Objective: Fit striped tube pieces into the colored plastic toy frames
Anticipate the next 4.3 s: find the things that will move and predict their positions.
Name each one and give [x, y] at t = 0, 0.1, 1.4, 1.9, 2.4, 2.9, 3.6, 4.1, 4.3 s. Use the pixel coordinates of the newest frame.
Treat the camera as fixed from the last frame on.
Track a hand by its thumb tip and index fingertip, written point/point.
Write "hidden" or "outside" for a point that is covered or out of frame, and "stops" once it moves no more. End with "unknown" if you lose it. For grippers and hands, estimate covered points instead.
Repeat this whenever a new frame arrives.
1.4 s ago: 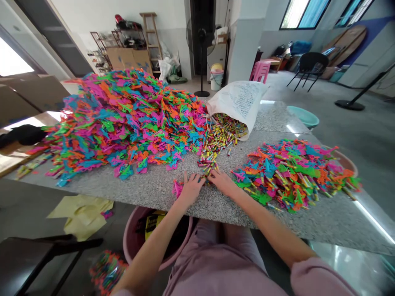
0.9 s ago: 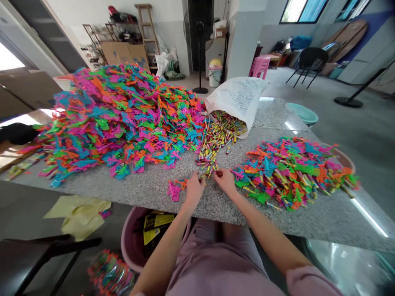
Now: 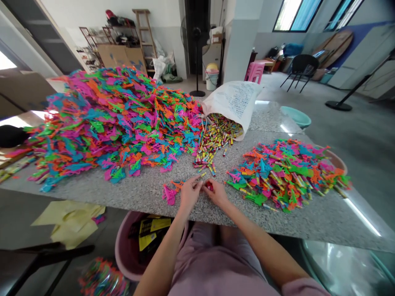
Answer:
blue and orange plastic toy frame: [178, 185] [178, 185] [178, 185] [178, 185] [187, 184] [200, 201] [208, 206] [182, 138] [161, 142]
bunch of striped tubes: [208, 186] [215, 172] [226, 157] [219, 171] [216, 187] [228, 205] [233, 212] [231, 123] [230, 91]
left hand: [201, 181]/[202, 176] [199, 179]/[199, 174] [223, 155]/[227, 154] [209, 166]/[211, 165] [194, 190]/[185, 177] [204, 198]/[194, 185] [213, 201]/[205, 195] [192, 137]/[183, 141] [174, 132]/[166, 138]
right hand: [205, 183]/[205, 184] [210, 174]/[210, 175] [226, 160]/[226, 157] [215, 173]/[215, 168] [210, 189]/[209, 183] [217, 205]/[216, 198] [225, 209]/[219, 200] [223, 131]/[217, 122] [223, 93]/[222, 75]

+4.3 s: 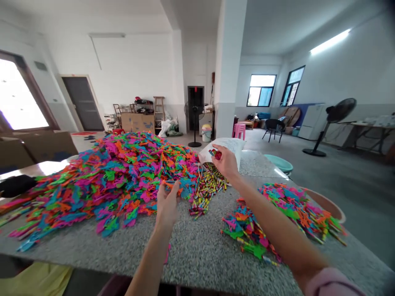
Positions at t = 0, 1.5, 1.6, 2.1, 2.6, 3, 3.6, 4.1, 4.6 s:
blue and orange plastic toy frame: [173, 187] [181, 187] [183, 195] [193, 200] [234, 208] hidden hidden hidden hidden
pink plastic toy frame: [167, 253] [167, 253] [167, 253] [167, 253] [171, 243] [174, 236] [198, 234] [197, 238] [264, 200]
bunch of striped tubes: [216, 154] [214, 180] [218, 191] [219, 205] [253, 221] [256, 214] [223, 237] [218, 241] [278, 204]
left hand: [181, 180]/[175, 184] [189, 185]/[183, 187] [191, 190]/[187, 190] [201, 198]/[197, 195] [189, 236]/[179, 230] [183, 239]/[174, 235] [202, 234]/[202, 232] [204, 233]/[201, 234] [183, 212]/[175, 203]
right hand: [212, 155]/[211, 145] [203, 184]/[200, 175] [207, 195]/[204, 185] [212, 208]/[205, 199] [250, 222]/[246, 211] [247, 213]/[247, 205] [212, 235]/[211, 235] [211, 239]/[208, 236] [270, 202]/[273, 201]

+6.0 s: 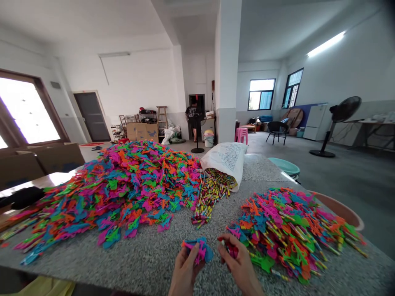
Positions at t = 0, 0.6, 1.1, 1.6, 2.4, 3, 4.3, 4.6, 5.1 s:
blue and pink plastic toy frame: [199, 250] [197, 246] [215, 257] [220, 260] hidden hidden hidden hidden hidden
pink toy frame with blue trigger: hidden hidden hidden hidden hidden [201, 266] [273, 209] hidden hidden
green plastic toy frame: hidden hidden hidden hidden [175, 233] [176, 232] [178, 231] [187, 236] [188, 244]
green and orange plastic toy frame: hidden hidden hidden hidden hidden [169, 230] [168, 230] [180, 234] [177, 247]
blue and orange plastic toy frame: hidden hidden hidden hidden hidden [175, 225] hidden [189, 227] [190, 229]
bunch of striped tubes: [231, 248] [233, 245] [241, 258] [243, 274] [215, 235] [226, 261] [286, 213] [283, 213] [228, 260]
left hand: [200, 245]/[198, 244] [198, 239]/[196, 239] [218, 252]/[216, 251] [229, 255]/[224, 259] [180, 244]/[176, 234] [204, 261]/[201, 258] [190, 230]/[180, 224] [193, 243]/[190, 238] [196, 250]/[191, 245]
right hand: [219, 243]/[218, 240] [220, 238]/[219, 232] [228, 256]/[227, 250] [235, 268]/[228, 261] [213, 235]/[209, 232] [214, 264]/[212, 256] [277, 213]/[277, 207] [274, 210]/[272, 205] [223, 262]/[222, 246]

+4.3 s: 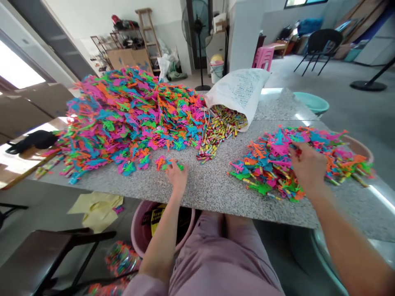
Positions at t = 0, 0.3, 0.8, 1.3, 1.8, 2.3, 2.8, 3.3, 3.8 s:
green plastic toy frame: [178, 166] [187, 170] [188, 175] [201, 181] [212, 190] [213, 190] hidden hidden hidden
green and orange plastic toy frame: [167, 166] [179, 168] [178, 178] [184, 179] [184, 179] [184, 179] [186, 182] [213, 198] [215, 193]
bunch of striped tubes: [297, 151] [294, 152] [224, 186] [229, 186] [234, 192] [232, 196] [286, 159] [229, 189] [235, 196]
left hand: [189, 165]/[180, 160] [193, 174]/[191, 171] [197, 179]/[192, 176] [199, 178]/[198, 179] [215, 188]/[213, 186] [219, 188]/[216, 188] [191, 183]/[190, 177] [211, 193]/[210, 188] [215, 191]/[214, 192]
right hand: [285, 151]/[287, 146] [283, 148]/[283, 144] [220, 187]/[220, 177] [219, 185]/[217, 183] [223, 190]/[221, 186] [225, 193]/[219, 189] [272, 156]/[274, 151] [218, 188]/[218, 186] [224, 195]/[224, 189]

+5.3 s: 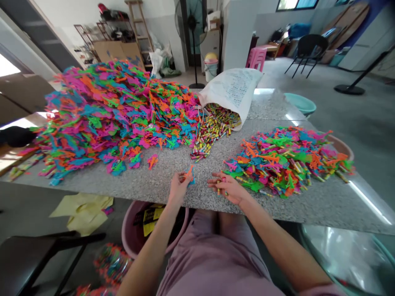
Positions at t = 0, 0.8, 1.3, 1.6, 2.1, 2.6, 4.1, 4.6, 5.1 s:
blue and orange plastic toy frame: [188, 176] [209, 191] [219, 187] [221, 187] [241, 156] hidden hidden hidden hidden
bunch of striped tubes: [220, 187] [230, 192] [237, 195] [239, 194] hidden hidden hidden hidden hidden
left hand: [192, 175]/[188, 175] [214, 190]/[209, 188] [221, 188]/[215, 185] [223, 188]/[216, 185] [225, 168]/[218, 157] [202, 171]/[203, 169] [191, 170]/[190, 168] [183, 172]/[184, 171] [194, 174]/[190, 172]
right hand: [214, 182]/[213, 175] [218, 191]/[216, 185] [227, 191]/[222, 186] [229, 190]/[224, 185] [258, 161]/[252, 159] [213, 175]/[212, 168] [201, 172]/[201, 172] [186, 188]/[188, 174] [203, 182]/[203, 176]

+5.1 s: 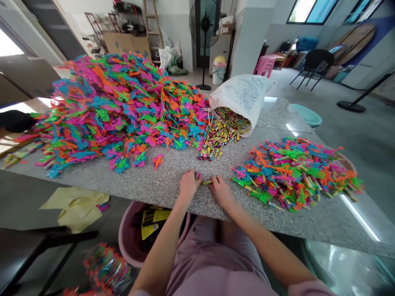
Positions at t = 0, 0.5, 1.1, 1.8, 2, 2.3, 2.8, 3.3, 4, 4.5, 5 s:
orange and pink plastic toy frame: [157, 162] [157, 162] [157, 162] [157, 162] [157, 162] [157, 162] [157, 162] [157, 162] [157, 162] [157, 162] [193, 188]
bunch of striped tubes: [201, 178] [198, 182] [204, 175] [216, 168] [210, 170] [205, 168] [202, 177] [208, 175] [216, 184] [208, 198] [217, 188]
left hand: [202, 178]/[197, 176] [200, 180]/[197, 179] [211, 154]/[198, 151] [203, 161]/[200, 157] [203, 163]/[200, 159] [201, 164]/[202, 160] [200, 178]/[200, 170] [198, 181]/[194, 172] [200, 182]/[199, 174] [163, 163]/[154, 162] [193, 191]/[191, 187]
right hand: [211, 187]/[210, 182] [206, 179]/[207, 177] [205, 181]/[203, 178] [217, 171]/[215, 168] [214, 172]/[209, 166] [209, 167]/[205, 167] [209, 179]/[200, 170] [208, 180]/[206, 175] [213, 188]/[212, 176] [208, 199]/[205, 191] [209, 191]/[210, 182]

